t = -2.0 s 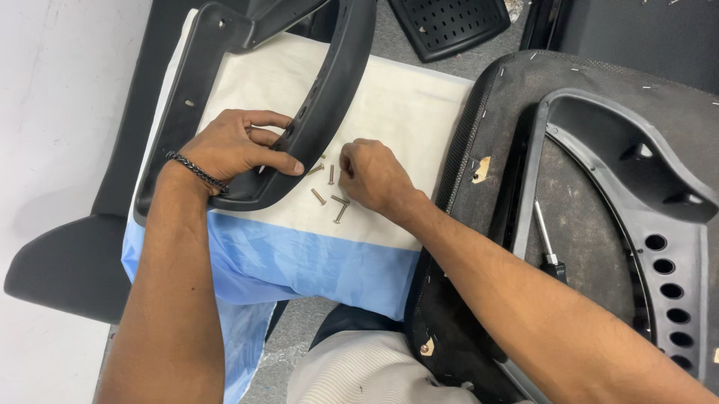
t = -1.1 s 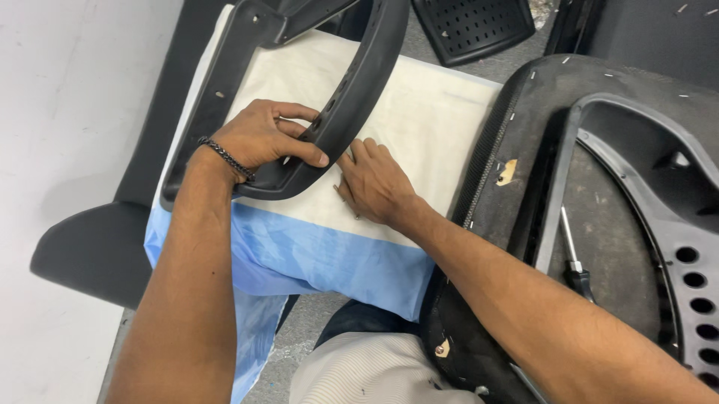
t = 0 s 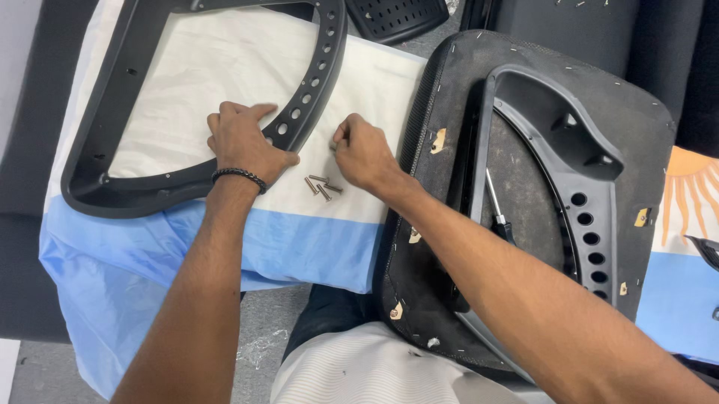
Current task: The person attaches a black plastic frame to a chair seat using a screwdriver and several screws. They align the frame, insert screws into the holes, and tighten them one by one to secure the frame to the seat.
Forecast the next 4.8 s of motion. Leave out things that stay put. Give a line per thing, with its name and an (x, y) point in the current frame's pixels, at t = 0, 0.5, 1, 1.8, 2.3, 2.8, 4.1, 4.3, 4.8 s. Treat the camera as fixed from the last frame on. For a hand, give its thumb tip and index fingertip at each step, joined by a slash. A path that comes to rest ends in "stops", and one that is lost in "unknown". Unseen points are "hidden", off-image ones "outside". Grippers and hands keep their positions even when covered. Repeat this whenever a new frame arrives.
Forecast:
black plastic armrest frame: (294, 121) (270, 137) stops
black-handled screwdriver: (501, 221) (501, 221) (501, 221) (501, 221) (501, 221) (552, 292) (591, 320) (587, 316) (618, 281)
bunch of small screws: hidden (332, 158) (408, 203) (474, 219) (507, 227) hidden (494, 242) stops
small silver screw: hidden hidden hidden hidden hidden hidden hidden (504, 198) (490, 131)
left hand: (293, 164)/(272, 116) (322, 155)/(309, 140) (363, 178)/(373, 178) (465, 246)/(480, 228) (477, 250)/(494, 236) (536, 290)/(554, 275) (500, 228)/(495, 224) (512, 201)/(514, 196) (497, 137)/(499, 129)
right hand: (344, 139)/(339, 139) (342, 153)/(336, 140) (433, 185)/(421, 178) (501, 236)/(502, 217) (525, 236)/(520, 218) (549, 315)/(547, 284) (586, 342)/(573, 319) (584, 340)/(570, 315) (600, 310)/(620, 282)

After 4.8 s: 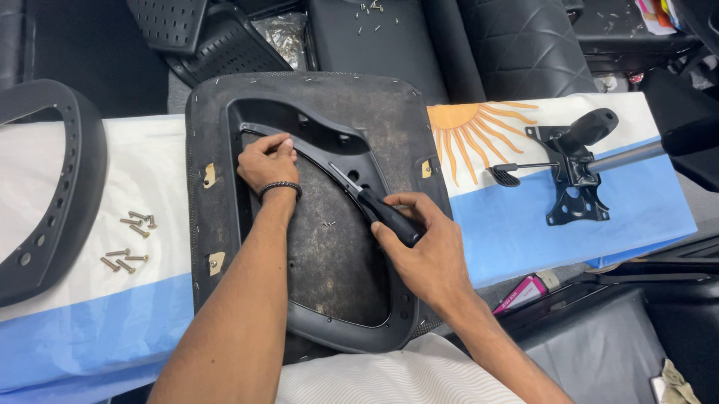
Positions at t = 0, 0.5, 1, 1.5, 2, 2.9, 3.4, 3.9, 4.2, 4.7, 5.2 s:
black plastic armrest frame: (347, 165) (347, 165) (347, 165) (347, 165) (347, 165) (342, 163) (348, 166) (345, 167) (343, 166) (331, 163) (327, 161)
black-handled screwdriver: (364, 196) (351, 179) (351, 172) (339, 155) (318, 134) (340, 105) (362, 123) (357, 124) (354, 124) (320, 131) (317, 129)
small silver screw: (289, 139) (297, 144) (298, 148) (299, 150) (295, 145) (295, 142) stops
left hand: (289, 140)/(287, 134) (293, 142)/(290, 136) (292, 143)/(289, 140) (291, 145)/(287, 143) (288, 143)/(285, 143) (273, 144)/(290, 143) (277, 131)/(299, 143) (285, 131)/(294, 138) (283, 133)/(290, 141) (283, 130)/(290, 136) (282, 130)/(290, 135)
right hand: (379, 227)/(390, 200) (363, 197)/(370, 174) (363, 189)/(371, 168) (348, 164)/(366, 147) (321, 135)/(339, 118) (354, 110)/(369, 107) (389, 128)/(391, 129) (378, 130)/(383, 129) (366, 132)/(386, 117) (325, 134)/(346, 103) (321, 129)/(338, 101)

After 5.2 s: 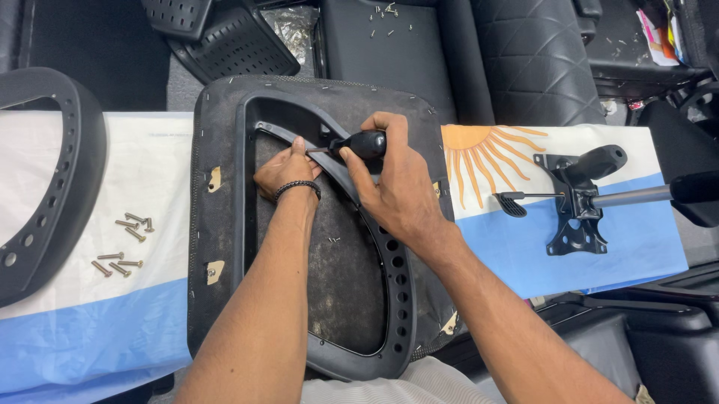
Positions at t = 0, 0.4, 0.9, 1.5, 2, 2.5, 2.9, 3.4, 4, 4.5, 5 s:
black plastic armrest frame: (346, 180) (344, 182) (345, 183) (358, 185) stops
black-handled screwdriver: (340, 147) (335, 142) (327, 114) (325, 106) (332, 123) (322, 124) (343, 134) (339, 133) (323, 111) (321, 131) (327, 135)
left hand: (298, 139)/(305, 144) (301, 138)/(305, 144) (302, 137)/(307, 143) (302, 137)/(309, 142) (303, 138)/(308, 144) (305, 137)/(310, 143) (303, 139)/(309, 144) (308, 141)/(312, 145) (312, 141)/(318, 142) (314, 141)/(322, 146) (317, 146)/(322, 149)
right hand: (349, 152)/(371, 126) (340, 146)/(361, 117) (312, 108)/(323, 87) (322, 106)/(312, 70) (321, 92)/(353, 101) (323, 111)/(333, 87) (354, 121)/(385, 104) (345, 98)/(381, 110) (318, 108)/(340, 98) (303, 121)/(337, 99) (333, 113)/(347, 116)

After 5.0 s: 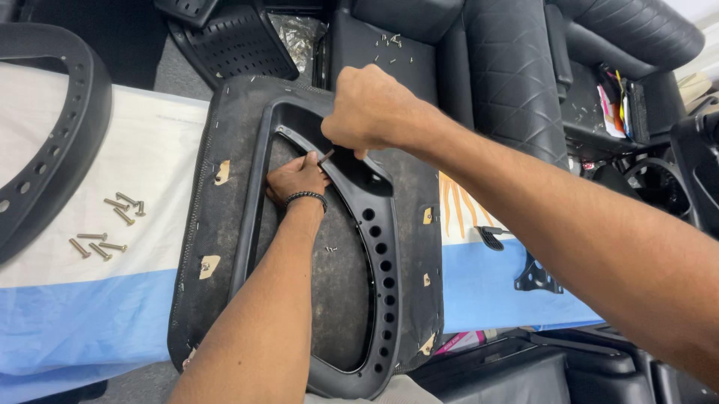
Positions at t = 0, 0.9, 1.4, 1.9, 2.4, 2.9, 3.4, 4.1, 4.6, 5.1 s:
black-handled screwdriver: (338, 148) (349, 150) (351, 149) (353, 151) (349, 144) (351, 145) (352, 144) (348, 143) (341, 145) (343, 148)
right hand: (349, 128)/(360, 133) (361, 135)/(377, 149) (371, 151)/(369, 145) (373, 158)/(386, 138) (361, 136)/(371, 138) (377, 141)/(369, 131) (361, 130)/(383, 133) (366, 131)/(380, 148) (354, 137)/(357, 129) (363, 138)/(374, 141)

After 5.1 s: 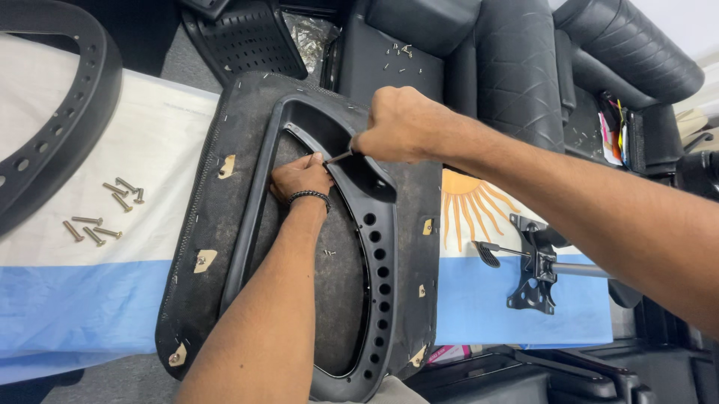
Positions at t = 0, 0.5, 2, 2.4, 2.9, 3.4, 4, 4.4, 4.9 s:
black plastic armrest frame: (364, 206) (363, 207) (361, 204) (356, 204) (373, 223) (373, 223) (373, 223) (343, 207) (346, 209)
black-handled screwdriver: (354, 149) (356, 142) (352, 140) (392, 156) (401, 254) (395, 274) (380, 282) (377, 276) (379, 272)
left hand: (319, 153)/(322, 156) (318, 154)/(320, 155) (319, 154)/(324, 158) (313, 162)/(314, 147) (329, 250)/(335, 233) (317, 249)/(313, 247) (323, 223)/(323, 214) (327, 213)/(328, 206) (322, 215)/(324, 209)
right hand: (376, 141)/(386, 146) (368, 138)/(376, 137) (373, 131)/(369, 133) (406, 161)/(403, 172) (404, 275)/(398, 260) (397, 295)/(389, 278) (378, 301)/(376, 285) (376, 295)/(373, 280) (381, 292)/(376, 276)

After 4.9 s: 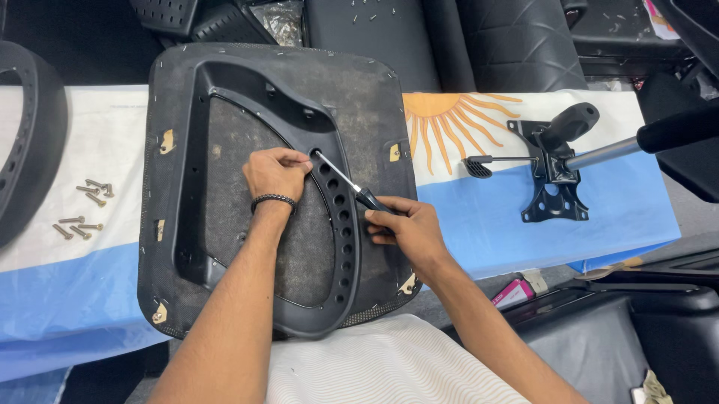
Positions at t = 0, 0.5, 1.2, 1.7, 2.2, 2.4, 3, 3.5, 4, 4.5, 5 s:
black plastic armrest frame: (312, 144) (321, 141) (322, 142) (323, 142) (329, 141) (328, 137) (322, 142) (317, 144) stops
black-handled screwdriver: (365, 198) (370, 194) (377, 193) (376, 196) (368, 201) (363, 200) (367, 192) (369, 170) (352, 161) (350, 159) hidden
left hand: (307, 165)/(306, 159) (313, 165)/(311, 160) (313, 165)/(307, 164) (314, 164)/(317, 168) (314, 162)/(320, 165) (315, 148)/(317, 160) (313, 153)/(314, 165) (310, 152)/(311, 166) (311, 154)/(314, 169) (313, 152)/(315, 165) (316, 154)/(320, 166)
right hand: (369, 214)/(366, 205) (374, 211)/(371, 201) (381, 211)/(379, 199) (382, 214)/(378, 201) (369, 219)/(372, 201) (371, 222)/(373, 206) (376, 211)/(377, 199) (383, 181)/(387, 170) (363, 170)/(366, 156) (361, 166)/(364, 156) (349, 157)/(360, 147)

